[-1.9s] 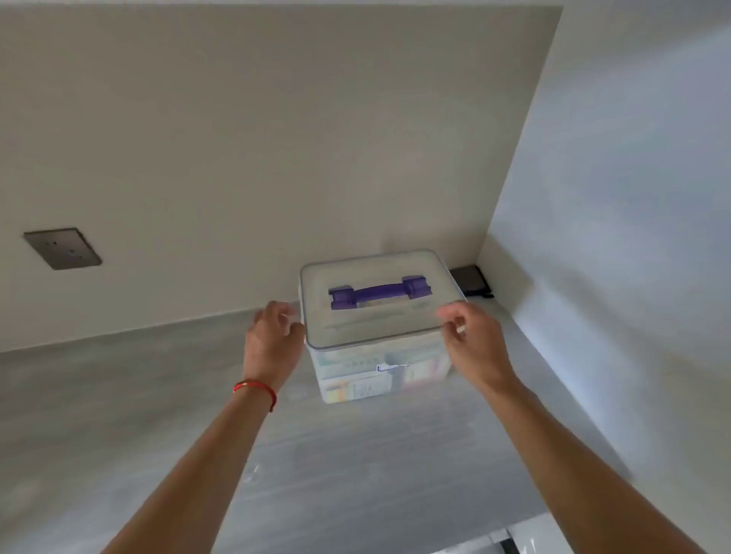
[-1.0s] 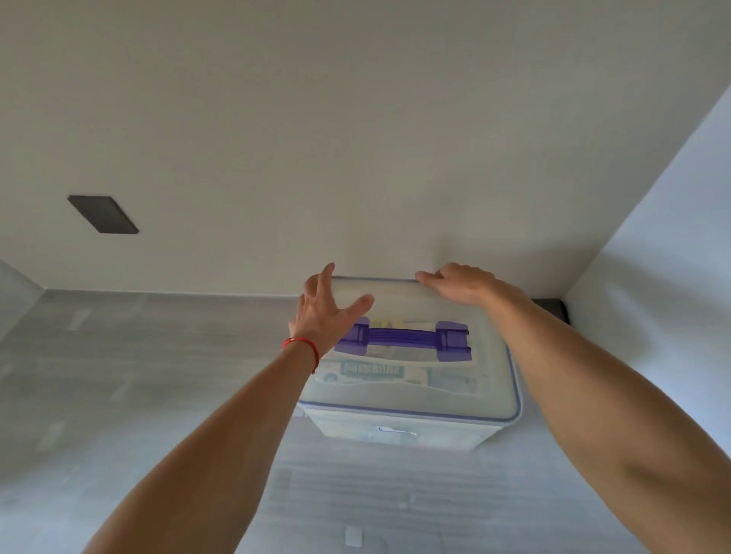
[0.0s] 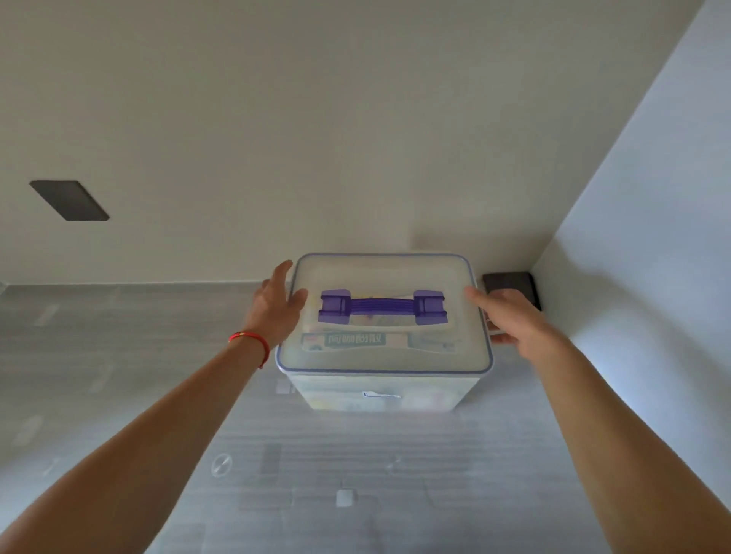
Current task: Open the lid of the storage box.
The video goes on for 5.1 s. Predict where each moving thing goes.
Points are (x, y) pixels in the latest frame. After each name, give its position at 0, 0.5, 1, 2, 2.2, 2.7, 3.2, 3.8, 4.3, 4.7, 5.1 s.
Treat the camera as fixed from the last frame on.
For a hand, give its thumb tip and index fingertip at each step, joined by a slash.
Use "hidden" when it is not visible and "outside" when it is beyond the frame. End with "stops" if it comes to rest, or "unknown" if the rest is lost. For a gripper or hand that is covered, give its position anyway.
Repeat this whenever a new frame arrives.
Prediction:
clear lid with purple handle: (383, 311) (386, 314) (389, 314) (385, 313) (386, 312) (385, 313) (384, 310) (474, 298) (569, 450) (552, 483) (545, 470)
left hand: (303, 293)/(290, 265) (335, 294)/(304, 270) (318, 308)/(298, 325) (339, 383)/(366, 339) (327, 377)/(348, 345) (331, 397)/(356, 343) (316, 321)/(283, 296) (416, 260)/(392, 222) (577, 355)/(565, 328) (551, 407)/(543, 379) (536, 452)/(565, 451)
right hand: (466, 290)/(474, 308) (466, 294)/(488, 312) (326, 325)/(334, 299) (430, 377)/(406, 343) (437, 372)/(420, 346) (430, 404)/(415, 352) (464, 320)/(487, 302) (548, 369)/(548, 356) outside/(573, 546) outside (558, 541)/(559, 553)

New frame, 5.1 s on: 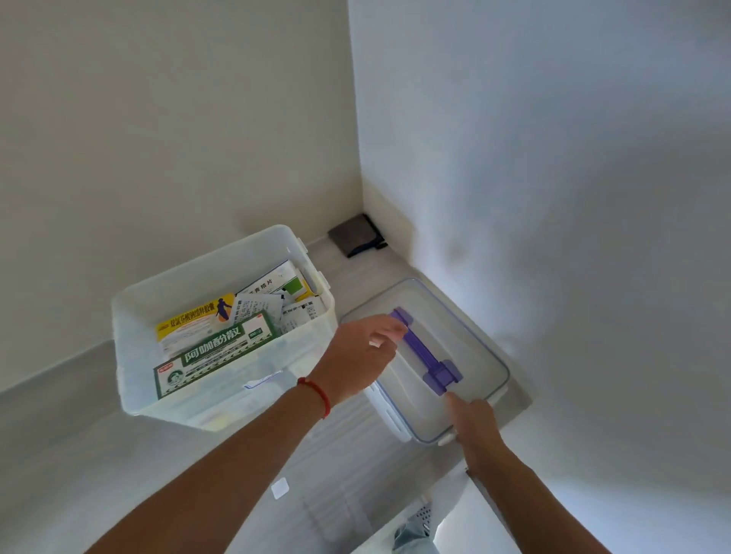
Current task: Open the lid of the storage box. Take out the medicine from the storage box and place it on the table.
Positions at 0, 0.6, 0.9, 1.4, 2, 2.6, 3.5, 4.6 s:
long green and white medicine box: (216, 354) (216, 354) (206, 352) (205, 322) (266, 437) (291, 426) stops
white, orange and blue medicine boxes: hidden hidden hidden (241, 344) (241, 344) (241, 344) (190, 337) (220, 446)
single white medicine sachet: (257, 310) (257, 310) (257, 310) (257, 310) (257, 310) (238, 310) hidden (240, 295)
left hand: (388, 345)/(406, 332) (163, 383)/(168, 368) (164, 373)/(159, 346) (178, 372)/(137, 320) (238, 483)/(221, 443) (141, 362)/(160, 342) (121, 357)/(98, 330) (144, 490)/(138, 455)
right hand: (445, 400)/(453, 408) (322, 302)/(311, 290) (229, 347)/(216, 315) (241, 340)/(218, 298) (274, 424)/(261, 415) (233, 324)/(228, 309) (191, 377)/(165, 306) (258, 291)/(256, 289)

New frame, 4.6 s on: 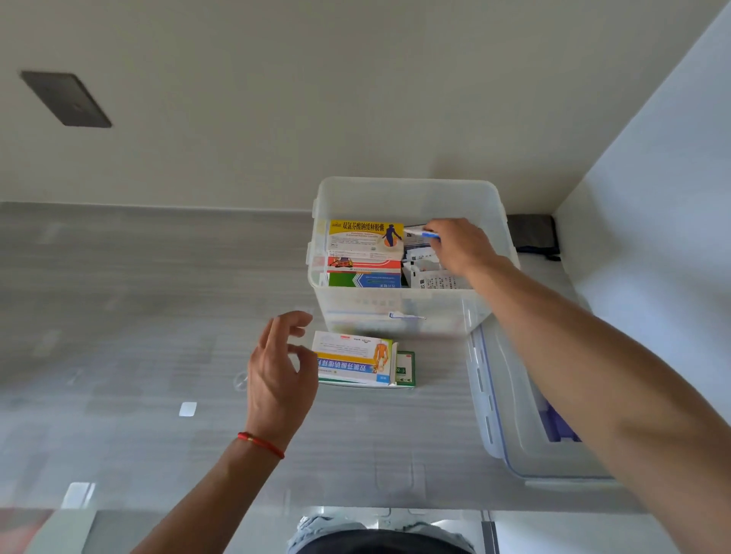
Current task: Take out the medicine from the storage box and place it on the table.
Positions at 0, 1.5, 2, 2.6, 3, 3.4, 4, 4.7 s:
single white medicine sachet: (419, 233) (438, 356) stops
bunch of white medicine sachets: (428, 270) (443, 273) (442, 275) (514, 310) (452, 372) (455, 387) stops
blue and white medicine sachets: hidden hidden hidden (460, 265) (460, 265) (460, 265) (436, 266) (411, 415)
left hand: (296, 351)/(306, 321) (432, 282)/(433, 260) (433, 287)/(429, 276) (488, 314)/(476, 288) (398, 382)/(406, 367) (388, 301)/(406, 299) (368, 257)/(371, 251) (400, 412)/(391, 398)
right hand: (435, 239)/(431, 236) (447, 285)/(446, 262) (452, 281)/(448, 267) (504, 333)/(507, 287) (454, 385)/(454, 345) (472, 294)/(469, 290) (460, 250)/(446, 245) (427, 394)/(423, 384)

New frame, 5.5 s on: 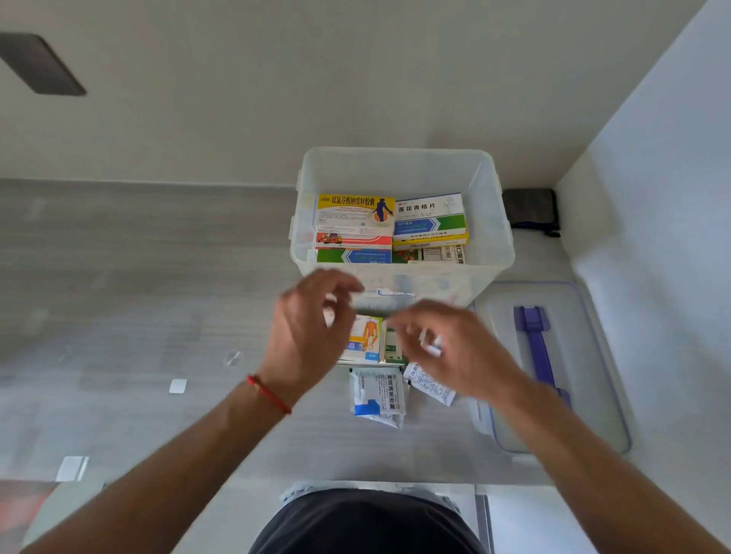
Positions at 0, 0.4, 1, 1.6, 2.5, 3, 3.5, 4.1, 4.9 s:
blue and white medicine sachets: (378, 394) (378, 394) (378, 394) (378, 394) (369, 392) (437, 339) (439, 333) stops
white, blue and green tablet box: (429, 217) (412, 215) (421, 219) (435, 261) (285, 406) (337, 391) (337, 403) stops
yellow and white capsule box: (355, 214) (355, 214) (355, 214) (355, 214) (355, 214) (355, 214) (355, 214) (356, 208) (333, 393)
left hand: (338, 298)/(358, 288) (349, 232)/(356, 214) (350, 224)/(354, 213) (344, 233)/(357, 231) (268, 397)/(265, 379) (318, 376)/(305, 370) (319, 260)/(330, 256) (302, 225)/(330, 212) (257, 368)/(280, 358)
right hand: (400, 335)/(389, 322) (421, 227)/(417, 201) (431, 242)/(441, 201) (425, 302)/(441, 233) (372, 422)/(374, 385) (449, 353)/(445, 332) (409, 224)/(403, 219) (372, 230)/(375, 194) (353, 427)/(352, 376)

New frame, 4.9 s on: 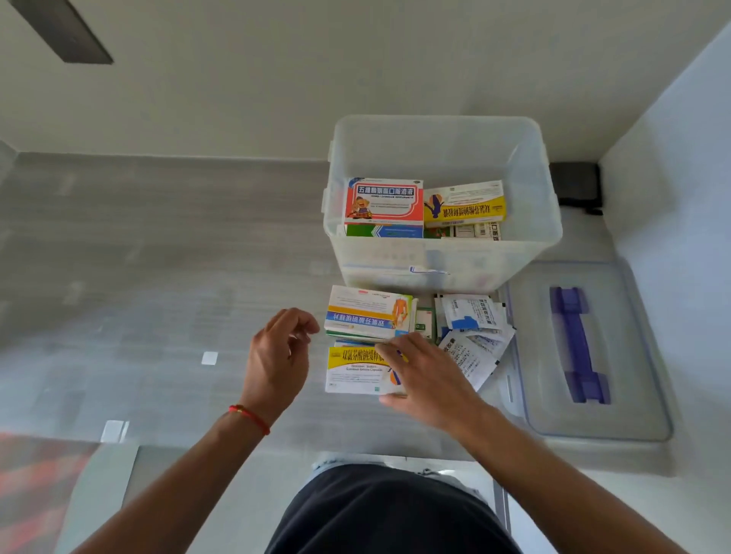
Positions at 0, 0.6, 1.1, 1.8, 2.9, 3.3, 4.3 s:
red and white medicine box: (385, 201) (385, 201) (394, 199) (395, 187) (375, 337) (381, 313) (377, 324)
yellow and white capsule box: (464, 203) (464, 203) (464, 203) (464, 203) (464, 203) (464, 203) (451, 166)
left hand: (289, 343)/(312, 333) (343, 222)/(371, 207) (350, 194)/(377, 176) (350, 198)/(377, 178) (366, 383)/(377, 305) (376, 348)/(385, 295) (397, 193)/(397, 175)
right hand: (383, 404)/(382, 354) (441, 193)/(434, 186) (402, 203)/(408, 198) (398, 183)/(409, 177) (416, 344)/(417, 320) (429, 300)/(423, 294) (449, 202)/(460, 141)

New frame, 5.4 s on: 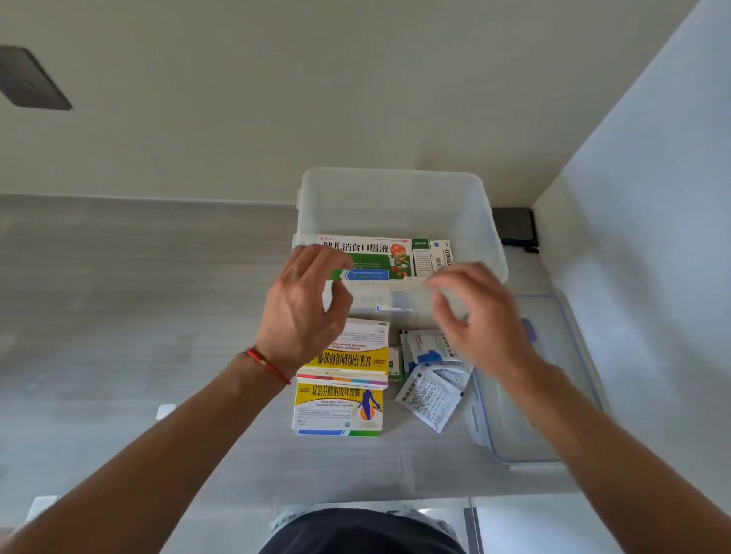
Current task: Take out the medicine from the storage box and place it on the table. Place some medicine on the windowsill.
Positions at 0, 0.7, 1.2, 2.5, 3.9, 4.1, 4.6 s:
blue and white oral liquid box with leaves: (441, 255) (441, 255) (441, 255) (442, 267) (314, 270) (195, 317) outside
left hand: (336, 277)/(345, 267) (367, 250)/(362, 241) (366, 252)/(362, 242) (366, 267)/(371, 260) (277, 272)/(287, 264) (143, 333)/(162, 323) outside
right hand: (438, 290)/(433, 283) (424, 292)/(407, 278) (413, 297)/(393, 272) (459, 271)/(441, 226) (330, 262)/(334, 239) (202, 310)/(212, 287) outside

